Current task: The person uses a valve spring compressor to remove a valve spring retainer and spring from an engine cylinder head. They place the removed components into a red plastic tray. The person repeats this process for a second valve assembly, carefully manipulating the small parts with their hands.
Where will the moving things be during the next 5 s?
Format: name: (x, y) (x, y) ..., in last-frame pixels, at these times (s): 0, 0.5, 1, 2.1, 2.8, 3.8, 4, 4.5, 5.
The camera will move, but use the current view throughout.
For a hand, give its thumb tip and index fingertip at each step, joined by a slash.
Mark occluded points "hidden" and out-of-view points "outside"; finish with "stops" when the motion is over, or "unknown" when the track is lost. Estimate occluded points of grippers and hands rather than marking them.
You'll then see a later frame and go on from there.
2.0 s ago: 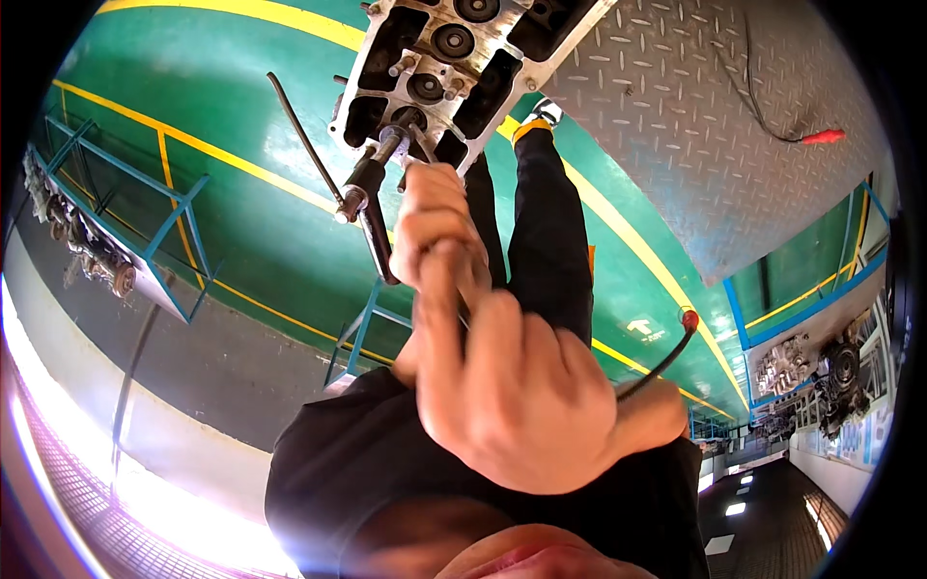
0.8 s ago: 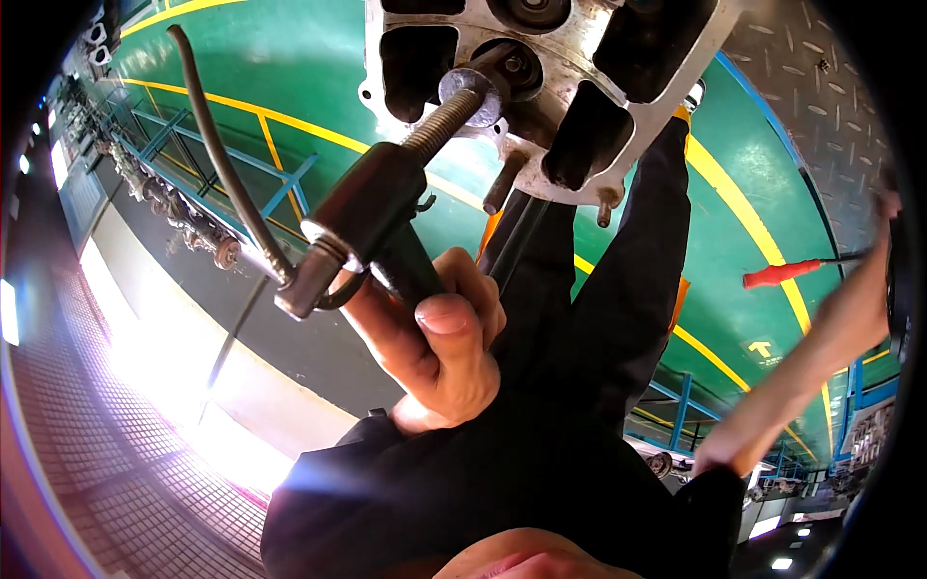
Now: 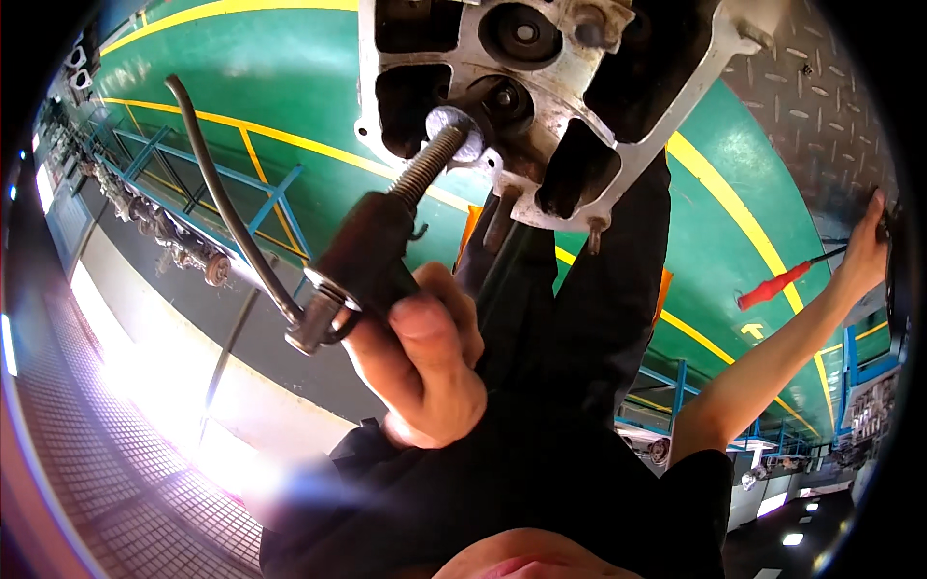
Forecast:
valve spring compressor: (366, 253) (388, 232) (418, 200) (390, 185) (451, 195) (384, 162) (399, 175) (392, 184) (399, 179)
flexible magnetic pickup tool with red handle: (860, 242) (880, 243) (859, 448) (679, 555) (625, 570) outside (696, 577) (848, 424) (733, 534)
left hand: (393, 313)/(352, 217) (414, 285)/(355, 215) (465, 259)/(396, 219) (436, 242)/(423, 196) (476, 246)/(457, 212) (406, 221)/(407, 178) (417, 224)/(424, 177) (371, 231)/(441, 199) (393, 215)/(445, 212)

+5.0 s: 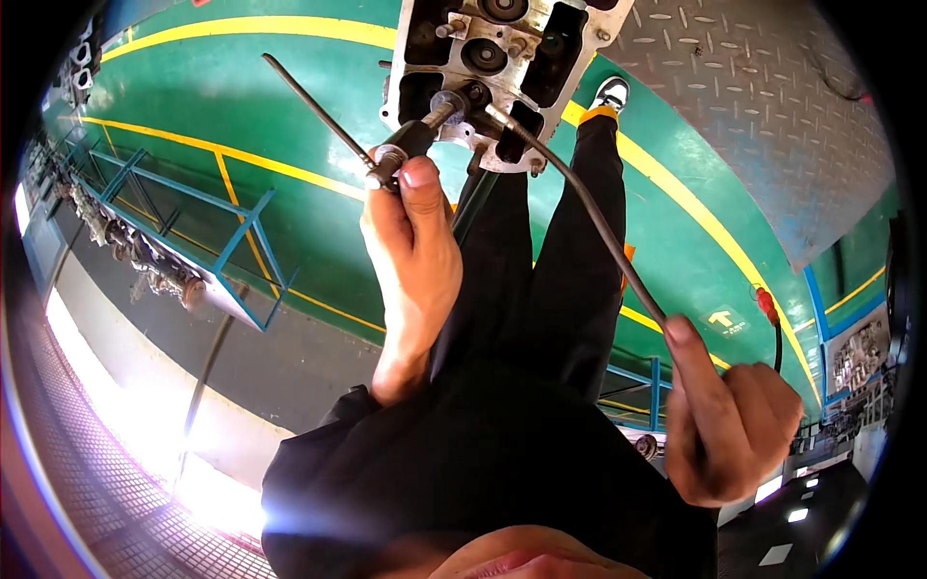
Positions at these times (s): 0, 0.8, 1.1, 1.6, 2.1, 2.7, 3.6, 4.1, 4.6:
valve spring compressor: (408, 145) (425, 149) (422, 146) (418, 150) (429, 150) (427, 155) (434, 154) (438, 154) (444, 151)
flexible magnetic pickup tool with red handle: (692, 362) (531, 399) (544, 395) (574, 377) (561, 400) (544, 438) (640, 379) (620, 374) (618, 451)
left hand: (410, 158)/(433, 172) (425, 162)/(438, 166) (425, 160)/(438, 160) (424, 163)/(436, 166) (433, 165)/(447, 168) (431, 166)/(447, 178) (454, 169)/(461, 180) (447, 168)/(455, 175) (464, 171)/(467, 174)
right hand: (696, 384)/(685, 326) (590, 355)/(545, 281) (575, 364)/(539, 293) (575, 361)/(540, 293) (572, 364)/(535, 295) (567, 393)/(536, 334) (578, 366)/(576, 309) (583, 371)/(556, 306) (584, 414)/(572, 360)

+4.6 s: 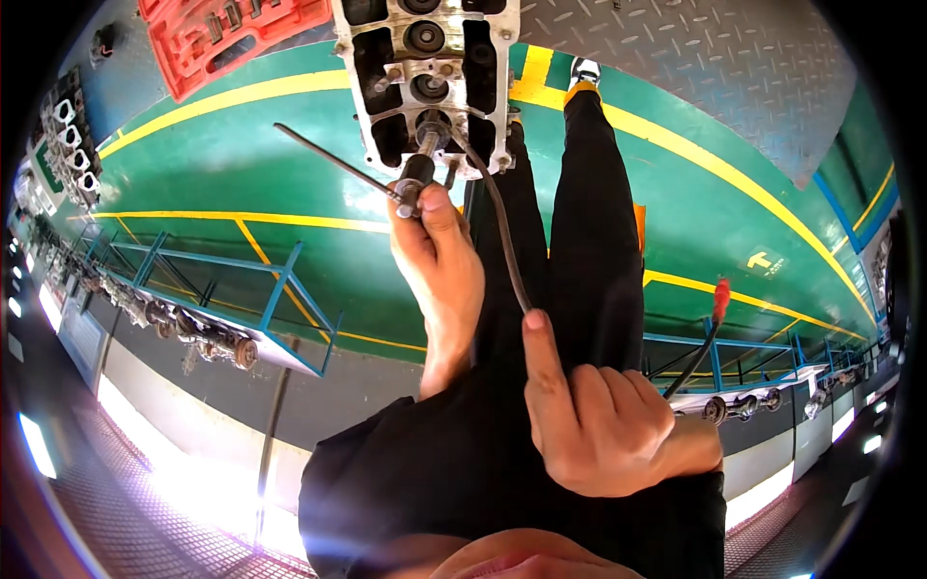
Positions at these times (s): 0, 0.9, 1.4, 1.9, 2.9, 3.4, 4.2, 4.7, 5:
valve spring compressor: (417, 174) (411, 197) (427, 204) (427, 204) (427, 204) (436, 187) (414, 195) (422, 204) (409, 197)
flexible magnetic pickup tool with red handle: (568, 379) (810, 137) (810, 193) (846, 160) (819, 88) (791, 41) stops
left hand: (432, 186)/(441, 187) (433, 237)/(391, 228) (685, 171)/(686, 156) (720, 114)/(713, 110) (598, 257)/(601, 250) (529, 293)/(499, 252) (477, 261)/(475, 242) (456, 248)/(452, 232) (429, 237)/(444, 227)
right hand: (578, 368)/(546, 318) (815, 135)/(797, 116) (823, 201)/(807, 183) (854, 168)/(843, 152) unknown

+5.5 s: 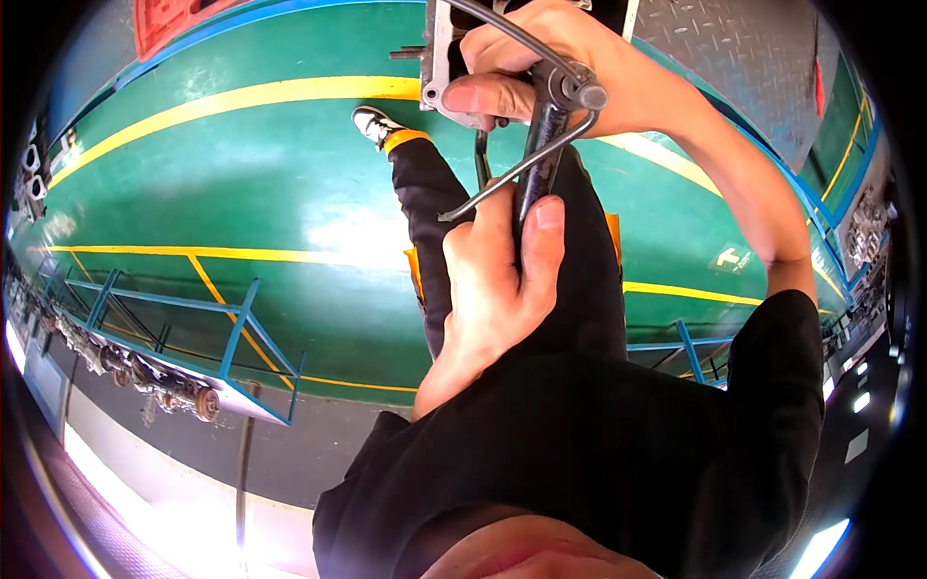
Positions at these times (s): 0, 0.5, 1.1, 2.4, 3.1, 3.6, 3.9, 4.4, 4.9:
valve spring compressor: (552, 101) (561, 111) (576, 134) (504, 128) (427, 149) (426, 174) (425, 177) (422, 141) (554, 107)
small metal valve keepers: hidden hidden hidden (705, 27) (692, 48) (626, 89) (629, 84) (653, 104) (680, 179)
left hand: (542, 201)/(529, 191) (553, 218)/(530, 225) (550, 221)/(525, 243) (518, 216)/(514, 242) (485, 219)/(470, 244) (471, 235)/(469, 254) (463, 233)/(474, 253) (405, 308)/(411, 263) (648, 231)/(655, 197)
right hand: (470, 112)/(454, 105) (471, 125)/(537, 107) (475, 134)/(503, 107) (688, 17)/(692, 9) (700, 45)/(683, 37) (628, 93)/(621, 81) (632, 87)/(623, 77) (663, 110)/(636, 82) (705, 172)/(671, 145)

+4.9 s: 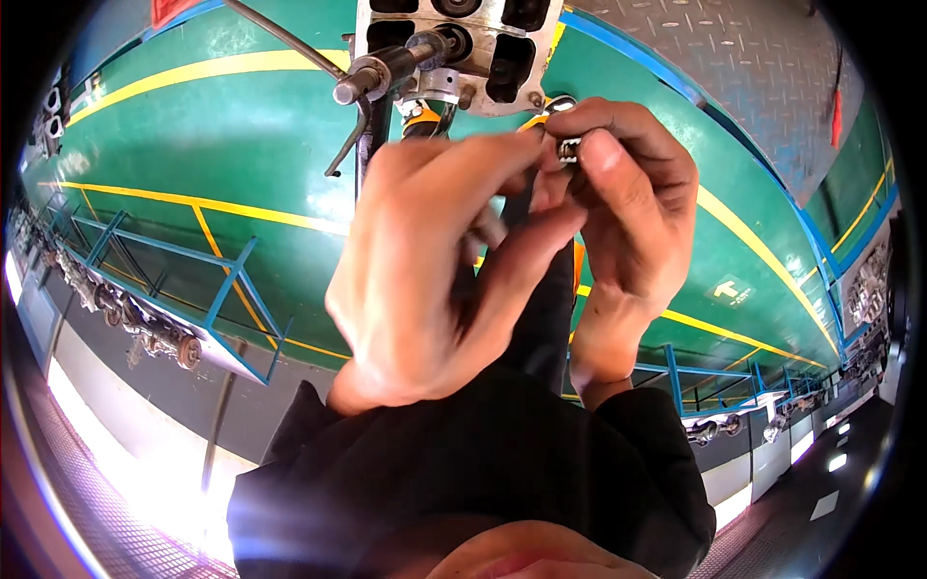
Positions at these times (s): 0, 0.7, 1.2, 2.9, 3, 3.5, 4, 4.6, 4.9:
small metal valve keepers: (569, 151) (553, 178) (627, 146) (664, 84) (665, 109) (617, 223) (558, 239) (621, 176) (651, 144)
left hand: (518, 205)/(494, 159) (540, 197)/(505, 147) (593, 157)/(588, 118) (637, 90)/(633, 53) (626, 110)/(627, 77) (546, 399)/(573, 263) (516, 417)/(551, 258) (471, 366)/(500, 194) (557, 368)/(567, 169)
right hand: (602, 142)/(563, 112) (572, 210)/(562, 163) (639, 172)/(639, 129) (678, 104)/(669, 54) (676, 128)/(646, 71) (617, 252)/(594, 190) (563, 270)/(546, 202) (661, 206)/(617, 155) (672, 156)/(630, 127)

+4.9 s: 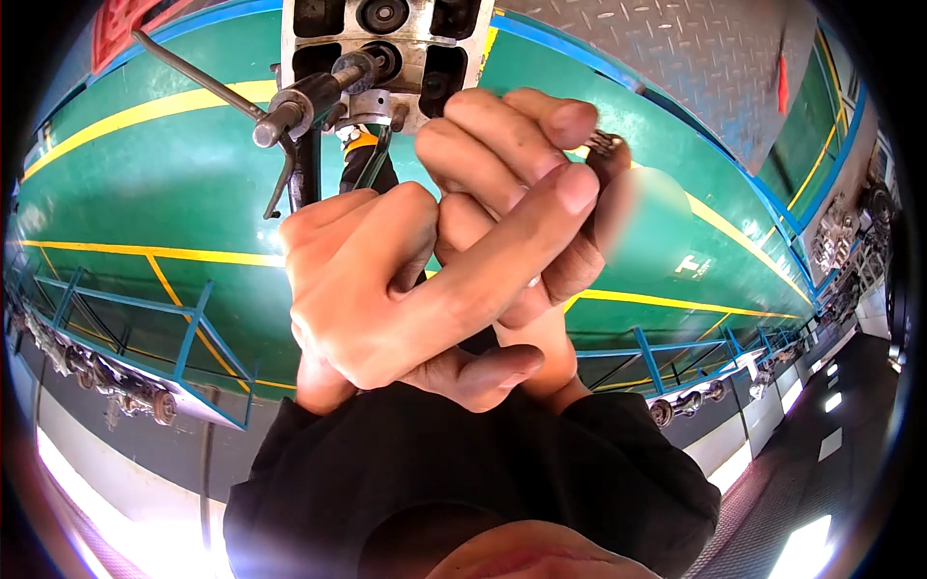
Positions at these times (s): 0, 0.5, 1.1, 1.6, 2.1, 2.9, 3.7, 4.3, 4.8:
valve spring compressor: (307, 107) (307, 107) (307, 107) (307, 107) (307, 107) (307, 107) (316, 121) (315, 84) (310, 77)
left hand: (531, 390)/(515, 181) (538, 348)/(516, 177) (426, 295)/(403, 190) (394, 262)/(412, 259) (280, 266)/(256, 233) (273, 101)/(270, 72) (286, 113)/(278, 107) (304, 103)/(301, 94) (306, 119)/(321, 120)
right hand: (625, 152)/(579, 129) (625, 166)/(552, 137) (561, 140)/(596, 98) (428, 284)/(422, 241) (274, 257)/(245, 255) (539, 144)/(483, 153) (372, 156)/(392, 116) (385, 118)/(399, 87) (397, 114)/(398, 88)

